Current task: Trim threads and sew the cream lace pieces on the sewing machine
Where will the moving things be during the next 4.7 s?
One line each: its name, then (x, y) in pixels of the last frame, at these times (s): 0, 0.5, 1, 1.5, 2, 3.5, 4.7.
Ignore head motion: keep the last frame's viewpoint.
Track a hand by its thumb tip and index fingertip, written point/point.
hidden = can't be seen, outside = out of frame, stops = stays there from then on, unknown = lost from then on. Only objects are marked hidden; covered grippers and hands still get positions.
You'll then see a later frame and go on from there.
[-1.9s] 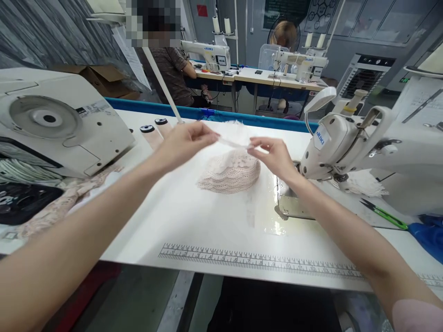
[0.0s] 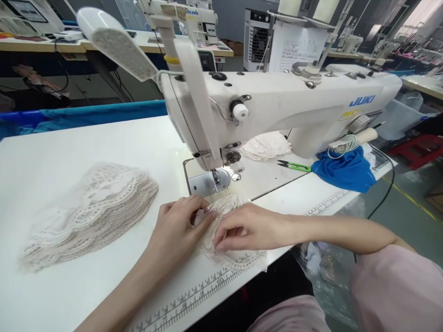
cream lace piece: (234, 235) (220, 232) (216, 228) (213, 226) (213, 229) (214, 237) (222, 204)
left hand: (215, 210)/(208, 216) (217, 211)/(206, 216) (218, 211)/(207, 207) (206, 213)/(206, 221) (211, 217)/(221, 211) (217, 215)/(220, 219) (224, 209)/(224, 190)
right hand: (218, 244)/(216, 247) (221, 212)/(223, 210) (225, 208)/(222, 210) (227, 209)/(220, 209) (230, 216)/(229, 217) (226, 213)/(227, 215) (226, 190)/(226, 183)

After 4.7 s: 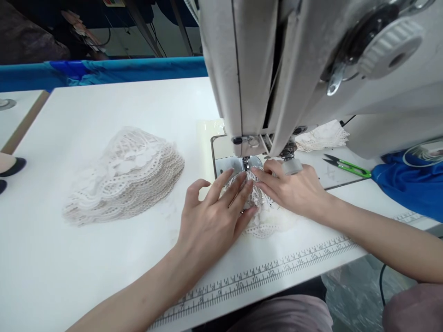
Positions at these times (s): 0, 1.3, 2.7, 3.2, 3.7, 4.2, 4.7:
cream lace piece: (258, 205) (259, 190) (252, 185) (253, 182) (253, 177) (249, 168) (245, 170)
left hand: (254, 205)/(257, 182) (252, 203)/(253, 184) (247, 211)/(259, 203) (244, 206)/(260, 194) (243, 191)/(255, 180) (245, 183)/(250, 181) (250, 203)/(256, 189)
right hand: (258, 182)/(257, 172) (269, 193)/(266, 185) (275, 193)/(264, 200) (275, 185)/(263, 193) (270, 178)/(257, 178) (262, 173)/(255, 174) (263, 185)/(258, 190)

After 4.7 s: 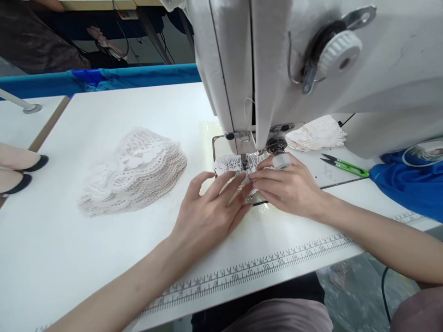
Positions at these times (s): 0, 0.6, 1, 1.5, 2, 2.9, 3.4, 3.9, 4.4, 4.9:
cream lace piece: (242, 168) (240, 164) (237, 158) (237, 158) (236, 157) (236, 157) (248, 194) (253, 194) (254, 193) (249, 186)
left hand: (247, 199)/(252, 186) (247, 195)/(253, 180) (246, 192)/(250, 177) (246, 194)/(250, 181) (248, 192)/(248, 177) (237, 179)/(242, 162) (239, 187)/(248, 177) (247, 194)/(251, 179) (248, 194)/(252, 180) (248, 211)/(248, 195)
right hand: (259, 182)/(255, 187) (257, 174)/(255, 179) (254, 178)/(252, 175) (255, 183)/(251, 178) (254, 180)/(252, 176) (258, 177)/(253, 175) (267, 178)/(251, 176) (265, 174)/(256, 170) (265, 174)/(256, 170) (263, 184)/(259, 185)

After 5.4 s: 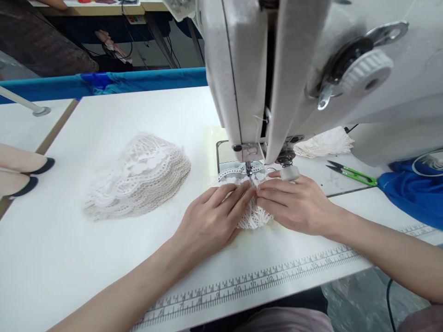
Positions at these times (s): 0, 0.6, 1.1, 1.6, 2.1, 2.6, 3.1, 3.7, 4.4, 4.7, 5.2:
cream lace piece: (251, 194) (252, 193) (252, 190) (249, 186) (248, 180) (244, 170) (241, 166) (235, 158) (228, 191) (250, 229) (255, 219)
left hand: (248, 214)/(255, 192) (243, 212)/(255, 193) (240, 205)/(254, 188) (235, 199)/(252, 184) (242, 199)/(253, 187) (247, 199)/(254, 185) (248, 200)/(249, 184) (248, 192)/(249, 173) (263, 238)/(261, 227) (240, 198)/(229, 191) (239, 195)/(243, 199)
right hand: (267, 197)/(263, 204) (266, 198)/(263, 205) (267, 192)/(261, 199) (266, 190)/(258, 193) (265, 191)/(255, 191) (264, 190)/(255, 190) (259, 191)/(257, 186) (258, 187)/(257, 180) (263, 201)/(246, 198) (270, 211)/(268, 226) (261, 203)/(257, 196)

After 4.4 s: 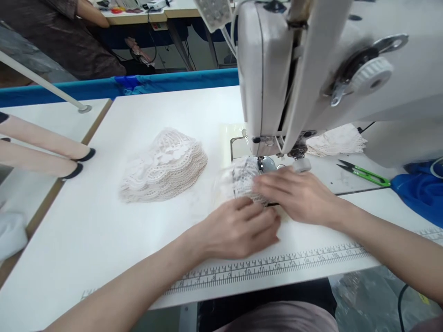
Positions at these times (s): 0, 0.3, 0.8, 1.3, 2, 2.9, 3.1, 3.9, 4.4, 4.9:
cream lace piece: (241, 183) (260, 218) (265, 208) (267, 215) (269, 218) (275, 223) (278, 220) (282, 213) stops
left hand: (272, 226)/(270, 217) (252, 190)/(241, 183) (252, 185)/(255, 189) (252, 191)/(257, 194) (252, 195)/(258, 200) (260, 198)/(260, 197) (259, 196)/(266, 192) (260, 200)/(271, 193) stops
right hand: (273, 193)/(257, 189) (279, 203)/(276, 217) (271, 195)/(267, 188) (275, 192)/(264, 177) (274, 197)/(264, 191) (271, 187)/(268, 192) (267, 181)/(264, 183) (280, 172)/(271, 176) (283, 174)/(265, 174) (275, 178)/(269, 176)

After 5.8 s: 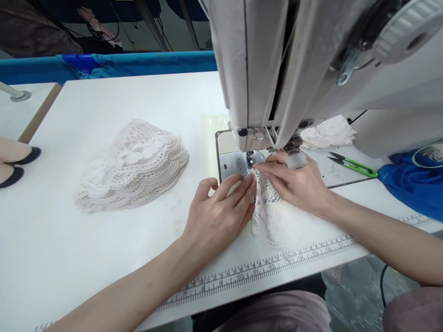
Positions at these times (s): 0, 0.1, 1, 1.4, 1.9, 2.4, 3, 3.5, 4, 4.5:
cream lace piece: (273, 206) (272, 206) (270, 200) (269, 189) (268, 187) (270, 182) (265, 170) (262, 166) (263, 170) (261, 166)
left hand: (250, 197)/(259, 188) (250, 197)/(259, 187) (248, 193)/(258, 181) (252, 191)/(258, 176) (252, 190)/(261, 176) (254, 187)/(258, 174) (249, 189)/(262, 179) (251, 176)/(257, 180) (254, 198)/(260, 184) (254, 190)/(256, 177)
right hand: (271, 172)/(257, 170) (272, 171)/(257, 167) (264, 177)/(263, 168) (265, 171)/(265, 164) (268, 170)/(265, 161) (269, 167)/(266, 159) (271, 182)/(261, 176) (270, 176)/(259, 175) (272, 181)/(262, 185) (266, 175)/(259, 177)

